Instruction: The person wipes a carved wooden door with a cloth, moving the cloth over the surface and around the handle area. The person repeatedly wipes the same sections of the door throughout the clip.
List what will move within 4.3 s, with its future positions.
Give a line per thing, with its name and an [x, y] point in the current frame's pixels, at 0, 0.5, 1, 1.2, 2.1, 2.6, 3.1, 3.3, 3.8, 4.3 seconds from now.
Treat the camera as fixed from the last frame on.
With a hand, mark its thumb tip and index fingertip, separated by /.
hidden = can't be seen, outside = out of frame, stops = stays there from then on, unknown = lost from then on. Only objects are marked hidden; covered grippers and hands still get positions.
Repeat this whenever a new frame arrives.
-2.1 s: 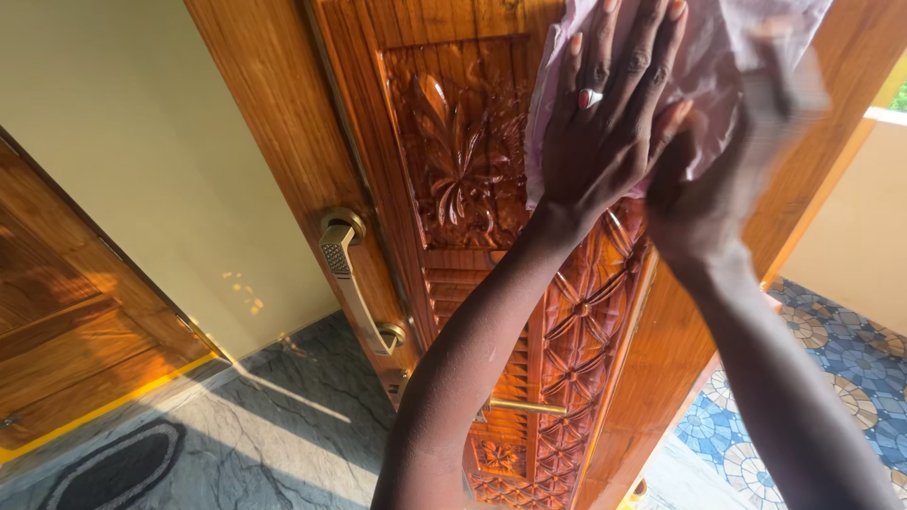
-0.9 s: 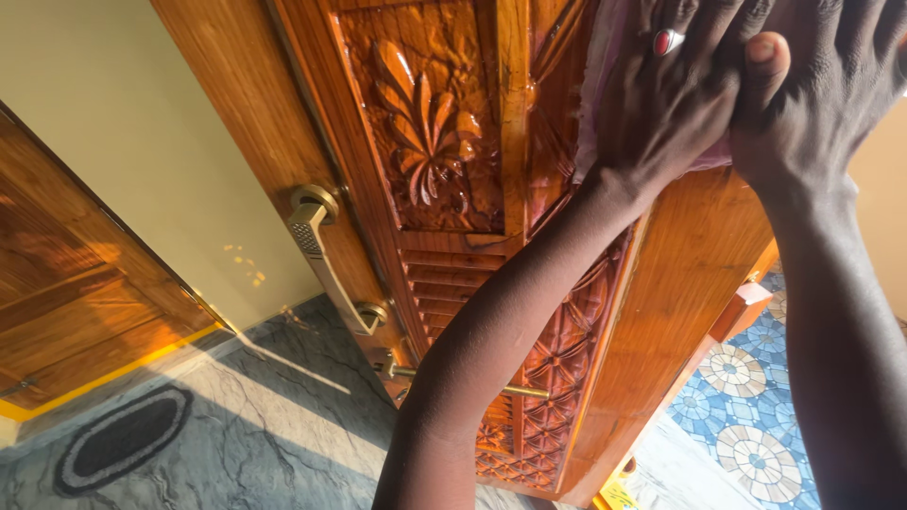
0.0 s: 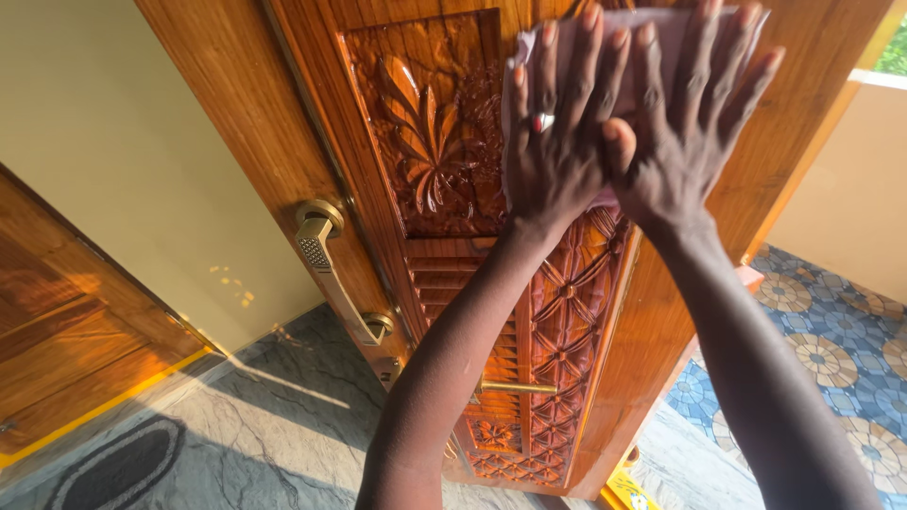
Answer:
pale pink cloth: [624, 99] [593, 240] [580, 323] [579, 342] [615, 69] [647, 40] [792, 30] [802, 60] [726, 205] [652, 326]
left hand: [617, 106]/[613, 34] [588, 253]/[585, 202] [573, 325]/[576, 298] [569, 347]/[573, 320] [620, 55]/outside [662, 3]/outside [790, 1]/outside [798, 51]/outside [727, 206]/[739, 159] [659, 332]/[658, 303]
right hand: [612, 128]/[649, 31] [591, 258]/[611, 202] [573, 329]/[594, 294] [569, 346]/[591, 310] [646, 15]/outside outside outside outside [750, 171]/[816, 105] [667, 332]/[687, 299]

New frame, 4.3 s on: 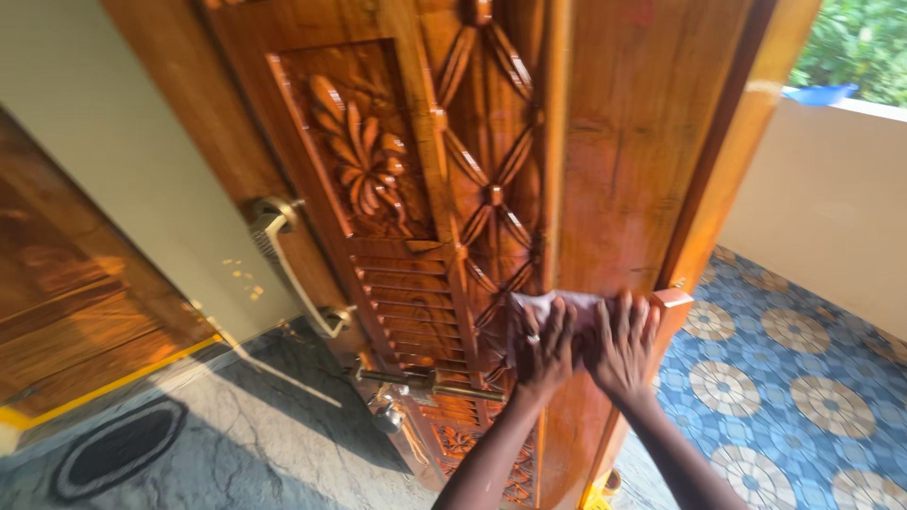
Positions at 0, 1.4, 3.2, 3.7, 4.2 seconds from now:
pale pink cloth: [570, 326] [332, 262] [217, 93] [366, 94] [572, 81]
left hand: [575, 332]/[573, 303] [326, 294]/[296, 256] [205, 75]/[163, 17] [383, 60]/outside [596, 64]/outside
right hand: [586, 334]/[603, 302] [330, 287]/[316, 255] unknown

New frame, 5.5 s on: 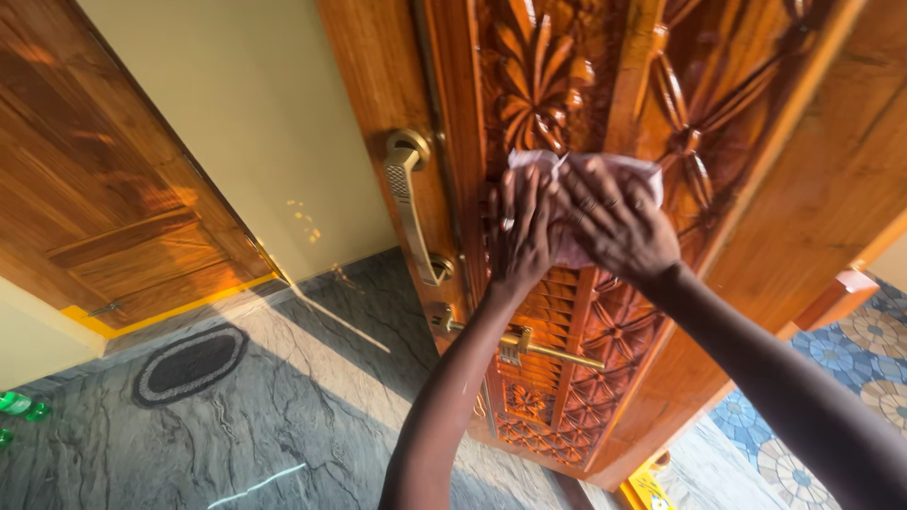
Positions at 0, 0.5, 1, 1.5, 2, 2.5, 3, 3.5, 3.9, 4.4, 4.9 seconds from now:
pale pink cloth: [581, 205] [434, 203] [427, 221] [467, 290] [469, 303] [556, 328] [507, 276] [566, 224] [755, 252] [703, 269] [617, 301]
left hand: [559, 218]/[544, 179] [446, 259]/[417, 230] [414, 245]/[378, 213] [406, 223]/[369, 194] [407, 220]/[380, 195] [405, 221]/[384, 199] [426, 253]/[378, 232] [571, 243]/[543, 203] [745, 268]/[750, 226] [669, 264]/[669, 260] [617, 312]/[585, 290]
right hand: [572, 229]/[552, 187] [426, 223]/[386, 195] [429, 240]/[400, 219] [450, 306]/[439, 287] [443, 321]/[433, 304] [550, 348]/[536, 324] [500, 278]/[489, 249] [592, 222]/[602, 184] [755, 228]/[832, 200] [682, 273]/[759, 230] [618, 282]/[581, 269]

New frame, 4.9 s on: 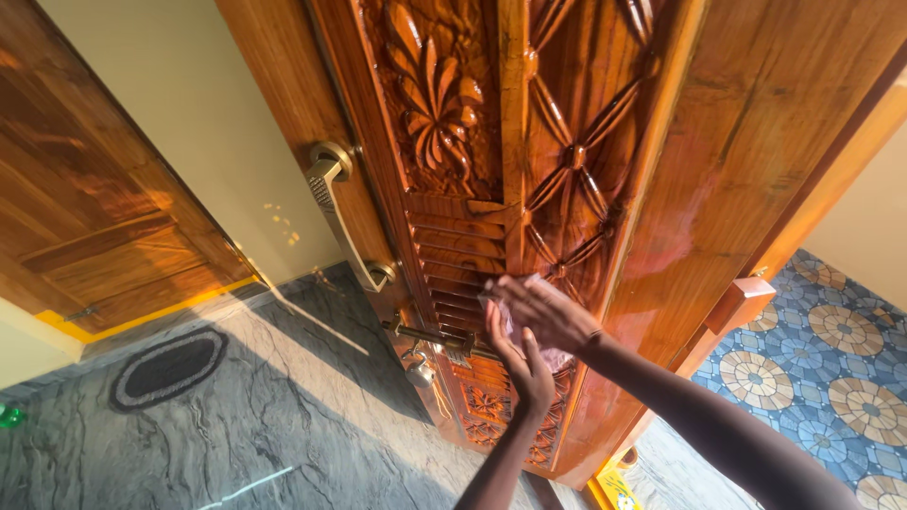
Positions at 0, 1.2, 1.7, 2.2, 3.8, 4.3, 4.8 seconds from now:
pale pink cloth: [531, 319] [613, 272] [664, 167] [657, 172] outside [693, 67] [616, 268]
left hand: [525, 330]/[495, 309] [674, 310]/[652, 257] [666, 146]/[670, 86] [638, 157]/[613, 126] outside [695, 92]/[721, 21] [620, 295]/[628, 263]
right hand: [540, 300]/[500, 287] [657, 272]/[694, 231] [773, 106]/[855, 38] [698, 186]/[742, 143] unknown

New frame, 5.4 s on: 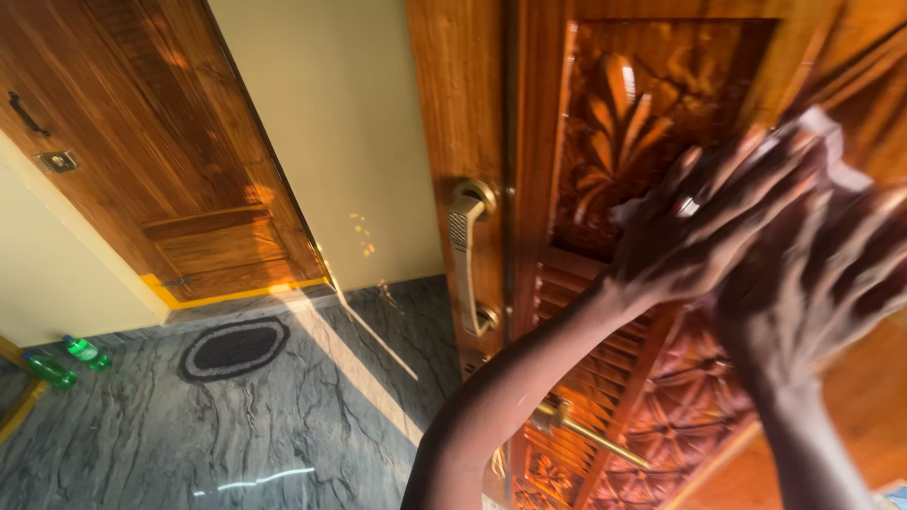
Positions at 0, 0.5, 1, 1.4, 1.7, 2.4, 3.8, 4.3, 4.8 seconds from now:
pale pink cloth: [758, 191] [608, 117] [471, 49] [498, 127] [497, 68] [531, 270] [581, 133] [531, 62] [638, 95]
left hand: [776, 204]/[821, 172] [602, 46]/outside [441, 81]/[405, 32] [462, 157]/[441, 106] [466, 98]/[447, 46] [458, 129]/[487, 135] [420, 125]/[449, 125] [430, 136]/[471, 139] [435, 122]/[449, 153]
right hand: [749, 254]/[825, 203] [552, 67]/outside [423, 85]/[424, 22] [462, 159]/[462, 100] [446, 90]/[441, 28] [522, 286]/[480, 266] [512, 175]/[542, 102] [484, 123]/[461, 58] [550, 113]/[566, 53]

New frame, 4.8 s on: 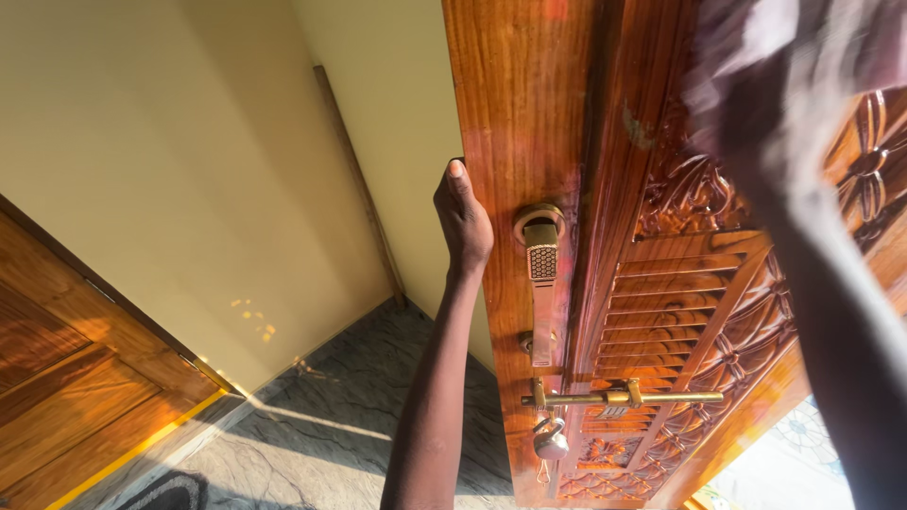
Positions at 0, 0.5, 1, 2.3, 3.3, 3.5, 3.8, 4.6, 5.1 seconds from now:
pale pink cloth: [779, 57] [692, 303] [656, 264] [649, 411] [701, 405] [682, 392] [597, 378] [494, 317] [514, 297]
left hand: [451, 165]/[464, 195] [452, 167]/[463, 196] [458, 167]/[470, 195] outside [703, 454]/[677, 435] [686, 459]/[677, 440] [587, 445]/[590, 426] [470, 294]/[475, 287] [478, 295]/[476, 269]
right hand: [614, 108]/[659, 35] [664, 325]/[671, 295] [596, 272]/[626, 240] [634, 432]/[603, 417] [731, 408]/[715, 402] [705, 384]/[692, 381] [633, 363]/[627, 358] [490, 346]/[515, 314] [496, 307]/[526, 281]

